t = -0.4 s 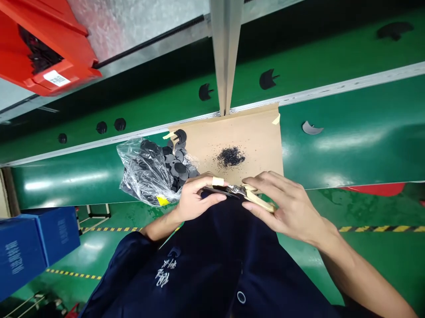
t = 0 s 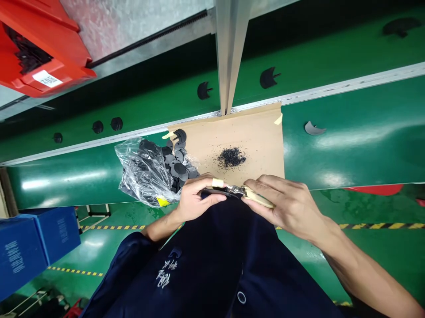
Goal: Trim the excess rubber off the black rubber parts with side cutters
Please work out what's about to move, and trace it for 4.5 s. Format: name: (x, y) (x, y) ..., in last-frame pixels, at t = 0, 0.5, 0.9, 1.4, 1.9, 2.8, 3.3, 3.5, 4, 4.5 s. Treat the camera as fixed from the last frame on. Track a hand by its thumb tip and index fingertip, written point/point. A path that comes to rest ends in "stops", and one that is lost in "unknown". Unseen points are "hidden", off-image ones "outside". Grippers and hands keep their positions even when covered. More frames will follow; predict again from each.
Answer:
side cutters with cream handles: (250, 193) (259, 196) (256, 214) (247, 237) (259, 211) (257, 197) (274, 203) (267, 229) (223, 203) (260, 183)
round black rubber part: (220, 193) (231, 197) (229, 209) (226, 220) (226, 215) (226, 203) (239, 208) (240, 225) (202, 210) (161, 107)
left hand: (228, 197)/(228, 187) (234, 196)/(242, 180) (232, 200)/(234, 186) (224, 204)/(235, 198) (228, 207)/(230, 197) (232, 203)/(234, 186) (231, 196)/(243, 187) (236, 210)/(243, 199) (211, 195)/(215, 193) (163, 108)/(168, 106)
right hand: (245, 197)/(238, 184) (253, 196)/(251, 181) (248, 203)/(239, 196) (246, 217)/(236, 209) (252, 199)/(245, 193) (254, 188)/(248, 183) (259, 200)/(258, 188) (248, 209)/(247, 206) (221, 194)/(220, 187) (255, 181)/(261, 180)

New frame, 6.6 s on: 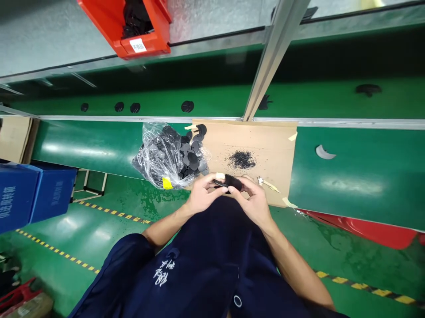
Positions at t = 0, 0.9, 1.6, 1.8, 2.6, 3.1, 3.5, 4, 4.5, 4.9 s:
black rubber part with stem: (232, 183) (247, 187) (259, 180) (269, 181) (261, 185) (258, 186) (257, 187) (256, 186) (254, 193) (258, 201)
flat black rubber disc: hidden (194, 147) (244, 173) (252, 178) (251, 184) (253, 191) (252, 191) (250, 191) hidden hidden
left hand: (231, 187)/(226, 178) (195, 147)/(191, 149) (249, 168)/(238, 169) (256, 173)/(245, 175) (253, 178)/(259, 165) (254, 182)/(267, 170) (251, 181)/(264, 169) (251, 182)/(263, 168) (259, 195)/(270, 184) (266, 204)/(279, 191)
right hand: (230, 185)/(229, 181) (238, 182)/(241, 183) (274, 188)/(263, 176) (266, 182)/(267, 167) (258, 185)/(254, 183) (259, 186)/(256, 186) (257, 185)/(254, 186) (256, 185)/(254, 185) (260, 191)/(255, 188) (262, 198)/(257, 193)

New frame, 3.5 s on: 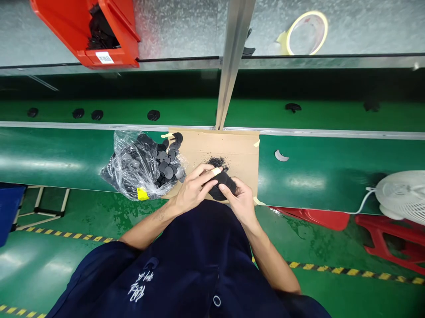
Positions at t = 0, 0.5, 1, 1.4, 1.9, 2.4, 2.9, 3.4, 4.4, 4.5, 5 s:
side cutters with cream handles: (236, 183) (236, 183) (236, 183) (236, 183) (236, 183) (234, 188) (240, 179) (229, 177) (232, 172) stops
black rubber part with stem: (225, 185) (224, 185) (221, 190) (224, 196) (224, 201) (197, 183) (201, 182) (207, 169) (205, 168) (208, 169) (213, 168)
left hand: (215, 180)/(224, 168) (215, 180)/(223, 168) (220, 190)/(227, 181) (224, 198)/(232, 185) (224, 205)/(231, 192) (202, 177)/(202, 174) (204, 177)/(204, 174) (212, 173)/(215, 167) (213, 172)/(218, 160) (215, 173)/(222, 163) (213, 166)/(215, 159)
right hand: (219, 183)/(219, 184) (218, 183)/(219, 184) (222, 188)/(218, 186) (223, 193)/(218, 189) (223, 198)/(218, 194) (222, 189)/(228, 179) (237, 184)/(236, 173) (224, 181)/(222, 165) (231, 172)/(229, 164) (230, 171)/(229, 163) (223, 172)/(228, 162)

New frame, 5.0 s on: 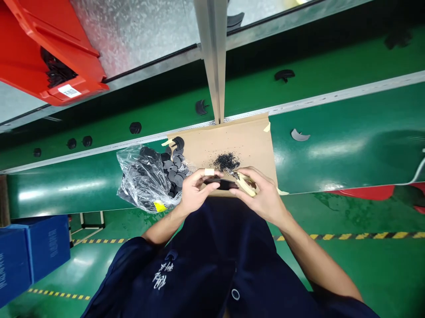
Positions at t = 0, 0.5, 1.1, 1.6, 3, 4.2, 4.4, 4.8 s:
side cutters with cream handles: (242, 182) (248, 206) (245, 194) (246, 193) (232, 173) (243, 181) stops
black rubber part with stem: (220, 184) (218, 199) (221, 202) (226, 196) (166, 139) (150, 130) stops
black rubber part with stem: (201, 107) (201, 107) (201, 107) (201, 107) (201, 107) (192, 178) (193, 196) (218, 215)
left hand: (220, 183)/(220, 173) (216, 189)/(222, 183) (223, 199)/(224, 190) (226, 196)/(229, 187) (179, 141)/(179, 140) (206, 177)/(206, 173) (196, 182)/(198, 182) (193, 180)/(196, 178)
right hand: (233, 186)/(235, 172) (241, 200)/(235, 189) (243, 190)/(237, 183) (247, 189)/(238, 180) (225, 176)/(229, 168) (208, 182)/(209, 172) (207, 187)/(211, 185) (221, 199)/(226, 196)

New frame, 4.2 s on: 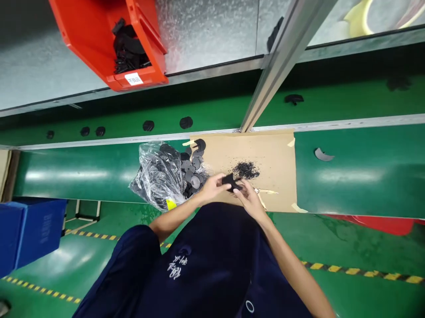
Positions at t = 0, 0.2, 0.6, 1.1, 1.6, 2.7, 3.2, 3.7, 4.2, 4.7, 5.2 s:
black rubber part with stem: (230, 182) (230, 191) (239, 200) (245, 203) (243, 206) (242, 206) (243, 206) (249, 223) (255, 232) (257, 235) (254, 221)
flat black rubber disc: hidden hidden hidden (209, 181) (238, 205) (241, 213) hidden hidden hidden hidden hidden
left hand: (229, 184)/(227, 180) (215, 188)/(216, 188) (209, 185)/(212, 184) (209, 181)/(209, 181) (240, 206)/(237, 194) (240, 211)/(244, 196) (251, 218)/(246, 197) (272, 247)/(280, 227) (276, 255)/(287, 241) (278, 254)/(288, 245) (266, 236)/(270, 223)
right hand: (234, 189)/(232, 179) (233, 194)/(232, 193) (247, 209)/(248, 207) (262, 202)/(257, 204) (250, 213)/(243, 208) (254, 218)/(246, 211) (257, 216)/(255, 219) (265, 234)/(260, 233) (269, 238)/(262, 237) (269, 239)/(261, 241) (266, 230)/(267, 213)

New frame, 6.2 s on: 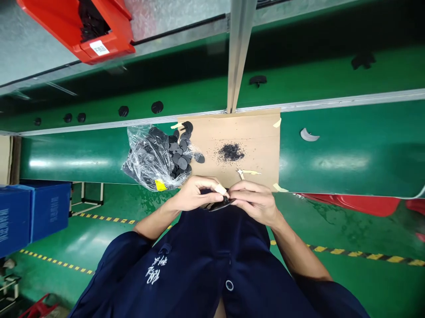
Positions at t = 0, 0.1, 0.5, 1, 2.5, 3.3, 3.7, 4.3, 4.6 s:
side cutters with cream handles: (244, 173) (244, 173) (244, 173) (243, 175) (243, 161) (228, 176) (250, 169) (248, 172) (249, 173)
black rubber part with stem: (219, 201) (218, 202) (222, 188) (210, 176) (215, 164) (226, 165) (227, 171) stops
left hand: (223, 197)/(227, 197) (225, 203)/(224, 202) (215, 183)/(228, 187) (214, 173)/(213, 169) (222, 167)/(227, 155) (220, 163)/(232, 159) (223, 169)/(229, 163) stops
right hand: (231, 199)/(225, 198) (228, 204)/(224, 206) (231, 191)/(229, 189) (247, 182)/(248, 171) (238, 163)/(239, 156) (236, 169)/(226, 166) (249, 167)/(243, 160) (250, 167)/(245, 164) (247, 169)/(242, 169)

